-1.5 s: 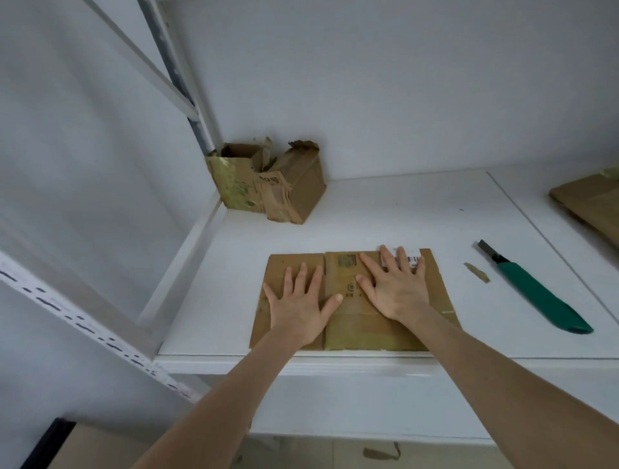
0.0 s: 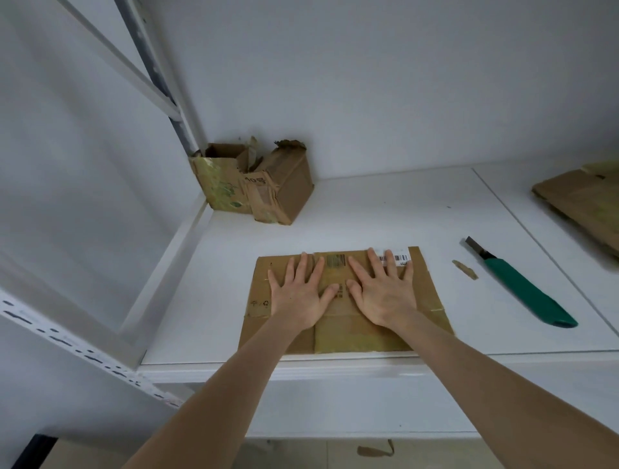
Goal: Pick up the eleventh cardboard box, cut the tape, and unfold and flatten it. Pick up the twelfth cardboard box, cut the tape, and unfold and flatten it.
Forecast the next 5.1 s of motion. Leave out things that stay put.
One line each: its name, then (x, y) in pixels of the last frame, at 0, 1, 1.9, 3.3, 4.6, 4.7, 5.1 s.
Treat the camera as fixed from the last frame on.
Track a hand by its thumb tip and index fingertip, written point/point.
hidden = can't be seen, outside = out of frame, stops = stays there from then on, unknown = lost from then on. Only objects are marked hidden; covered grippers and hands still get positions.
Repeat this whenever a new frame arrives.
flattened cardboard box with barcode label: (343, 302) (345, 328) outside outside stops
brown cardboard box marked 10号: (281, 184) (281, 184) (281, 184) (284, 189) (346, 258) (341, 238) (329, 235)
left hand: (335, 281)/(320, 254) (289, 276)/(261, 261) (563, 171)/(552, 153) (285, 176)/(250, 151) (331, 263)/(317, 221) (327, 228)/(310, 176) (303, 216)/(293, 201)
right hand: (348, 277)/(350, 252) (383, 293)/(418, 254) outside (331, 209)/(335, 183) (424, 207)/(419, 234) (426, 208)/(416, 227) (424, 199)/(407, 227)

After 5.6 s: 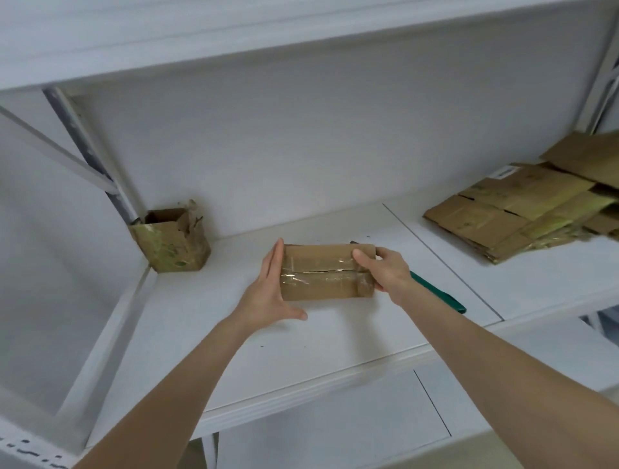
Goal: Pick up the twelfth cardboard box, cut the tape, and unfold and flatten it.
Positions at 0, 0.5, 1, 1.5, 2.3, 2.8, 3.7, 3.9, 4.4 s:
brown cardboard box marked 10号: (327, 272) (291, 261) (274, 274) (261, 282) (260, 284) (257, 283) (260, 273) (259, 279) (264, 280)
green utility knife: (431, 289) (423, 285) (302, 257) (291, 267) (288, 269) (328, 262) (334, 274) (360, 269) (332, 278)
left hand: (307, 314)/(277, 237) (270, 291)/(241, 238) (263, 307)/(235, 262) (246, 311)/(229, 262) (243, 313)/(231, 264) (238, 314)/(217, 264) (265, 295)/(254, 235) (260, 296)/(248, 246) (261, 303)/(250, 251)
right hand: (351, 248)/(359, 251) (411, 287)/(414, 283) (299, 254)/(281, 244) (280, 272)/(243, 273) (282, 276)/(248, 274) (320, 266)/(284, 262) (323, 268)/(305, 271) (357, 268)/(343, 264) (319, 265)/(312, 251)

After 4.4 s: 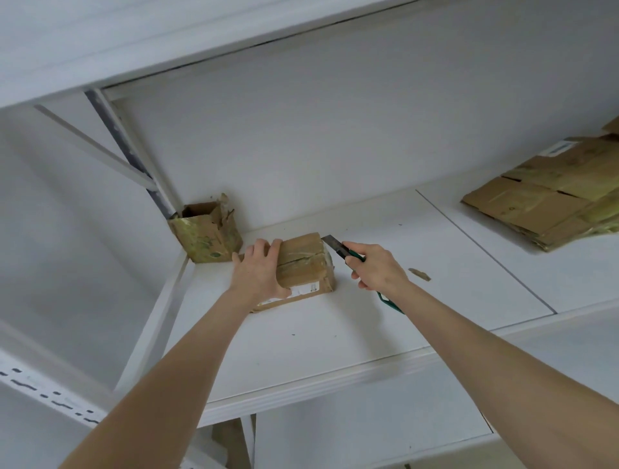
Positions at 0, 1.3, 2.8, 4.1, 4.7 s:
green utility knife: (362, 268) (367, 289) (357, 269) (353, 304) (429, 285)
right hand: (349, 255)/(341, 240) (358, 280)/(340, 275) (338, 247)/(344, 254) (340, 288)/(325, 271) (418, 287)/(399, 260)

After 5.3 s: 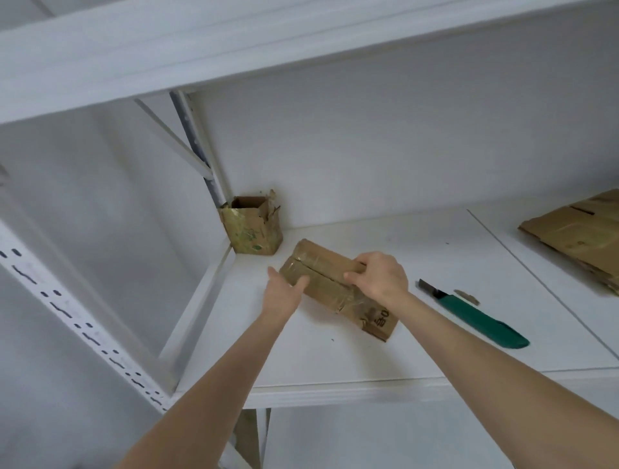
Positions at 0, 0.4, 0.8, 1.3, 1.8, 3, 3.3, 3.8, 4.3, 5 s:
brown cardboard box marked 10号: (334, 285) (320, 291) (325, 283) (328, 255) (324, 258) (312, 270) (316, 267) (333, 287) (322, 287) (333, 321)
left hand: (305, 278)/(278, 270) (316, 284)/(301, 283) (293, 277)/(297, 268) (295, 239)/(300, 240) (284, 239)/(289, 243) (287, 270)/(245, 252) (286, 272)/(250, 250) (269, 295)/(292, 278) (279, 282)/(268, 279) (336, 321)/(317, 291)
right hand: (344, 271)/(348, 268) (337, 274)/(338, 278) (355, 269)/(352, 275) (365, 241)/(364, 247) (359, 260)/(378, 253) (362, 249)/(361, 267) (365, 250)/(364, 270) (369, 268)/(363, 286) (352, 291)/(357, 284) (347, 301)/(359, 268)

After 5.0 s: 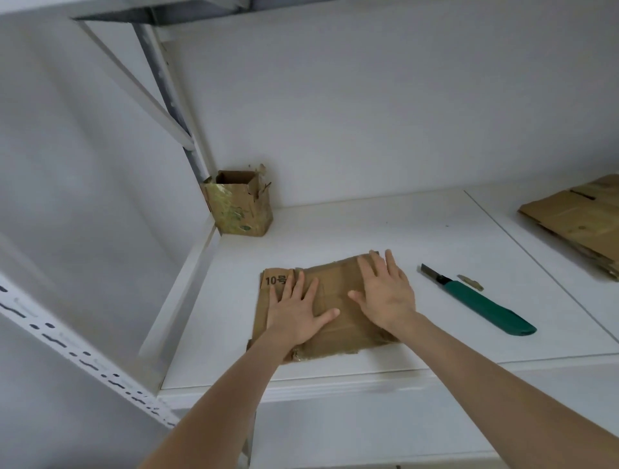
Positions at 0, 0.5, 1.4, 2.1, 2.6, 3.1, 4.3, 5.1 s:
brown cardboard box marked 10号: (334, 308) (322, 311) (321, 309) (325, 308) (324, 310) (323, 312) (498, 227) outside
left hand: (337, 308)/(315, 276) (319, 295)/(308, 271) (325, 306)/(301, 280) (320, 315)/(302, 288) (314, 291)/(306, 268) (318, 293)/(307, 269) (444, 219)/(435, 217) outside/(584, 187)
right hand: (350, 287)/(362, 252) (324, 289)/(328, 266) (325, 289)/(330, 265) (326, 307)/(328, 281) (324, 307)/(327, 283) (321, 291)/(328, 267) (575, 210)/(605, 164) outside

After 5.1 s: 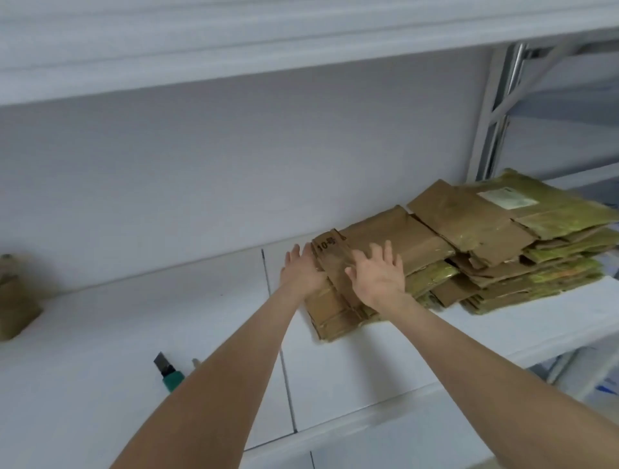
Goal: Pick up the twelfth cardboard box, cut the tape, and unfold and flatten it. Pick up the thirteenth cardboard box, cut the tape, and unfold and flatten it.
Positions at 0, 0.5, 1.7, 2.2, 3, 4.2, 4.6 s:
brown cardboard box marked 10号: (382, 256) (352, 252) stops
small cardboard box with yellow tape: (14, 305) (14, 305) outside (55, 321) (90, 359) (59, 365) (64, 371)
green utility knife: (174, 381) (174, 381) (174, 381) (174, 381) (174, 381) (11, 349) (13, 350)
left hand: (329, 266)/(310, 250) (142, 324)/(119, 286) outside outside outside outside outside
right hand: (349, 263)/(355, 252) (176, 308)/(176, 273) (24, 343)/(43, 304) outside/(40, 291) (24, 418)/(50, 329) outside/(19, 352) outside/(27, 347)

